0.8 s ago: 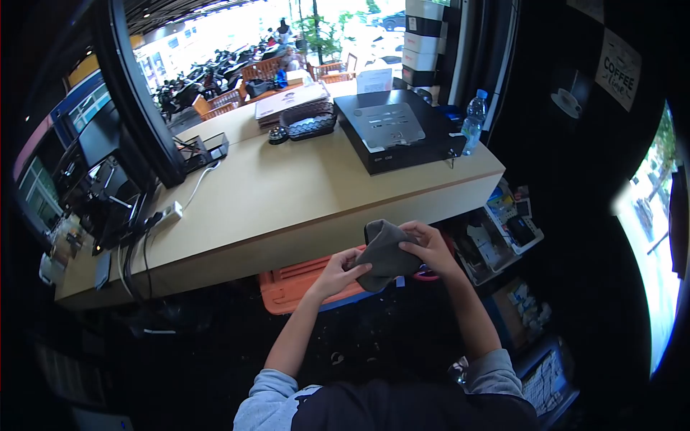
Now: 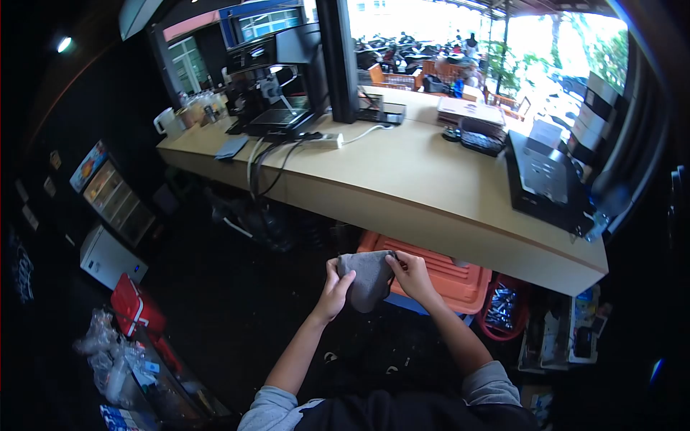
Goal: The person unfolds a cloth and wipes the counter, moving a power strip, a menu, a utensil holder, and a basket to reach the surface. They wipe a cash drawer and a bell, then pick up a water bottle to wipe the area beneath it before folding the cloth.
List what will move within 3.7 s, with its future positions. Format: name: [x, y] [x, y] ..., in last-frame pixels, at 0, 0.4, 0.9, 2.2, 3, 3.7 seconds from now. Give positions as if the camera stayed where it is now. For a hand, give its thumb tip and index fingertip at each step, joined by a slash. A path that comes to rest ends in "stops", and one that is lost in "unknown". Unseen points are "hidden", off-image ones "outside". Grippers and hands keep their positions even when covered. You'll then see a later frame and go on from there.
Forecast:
gray cloth: [367, 278] [284, 271] [269, 217] [365, 161] [397, 148] [331, 159]
left hand: [351, 270]/[345, 260] [281, 269]/[277, 240] [256, 217]/[256, 210] [341, 145]/[343, 131] [325, 138]/[327, 124] [324, 143]/[328, 129]
right hand: [388, 257]/[391, 263] [272, 254]/[275, 254] [292, 202]/[298, 202] [377, 160]/[380, 147] [378, 144]/[388, 136] [322, 174]/[318, 163]

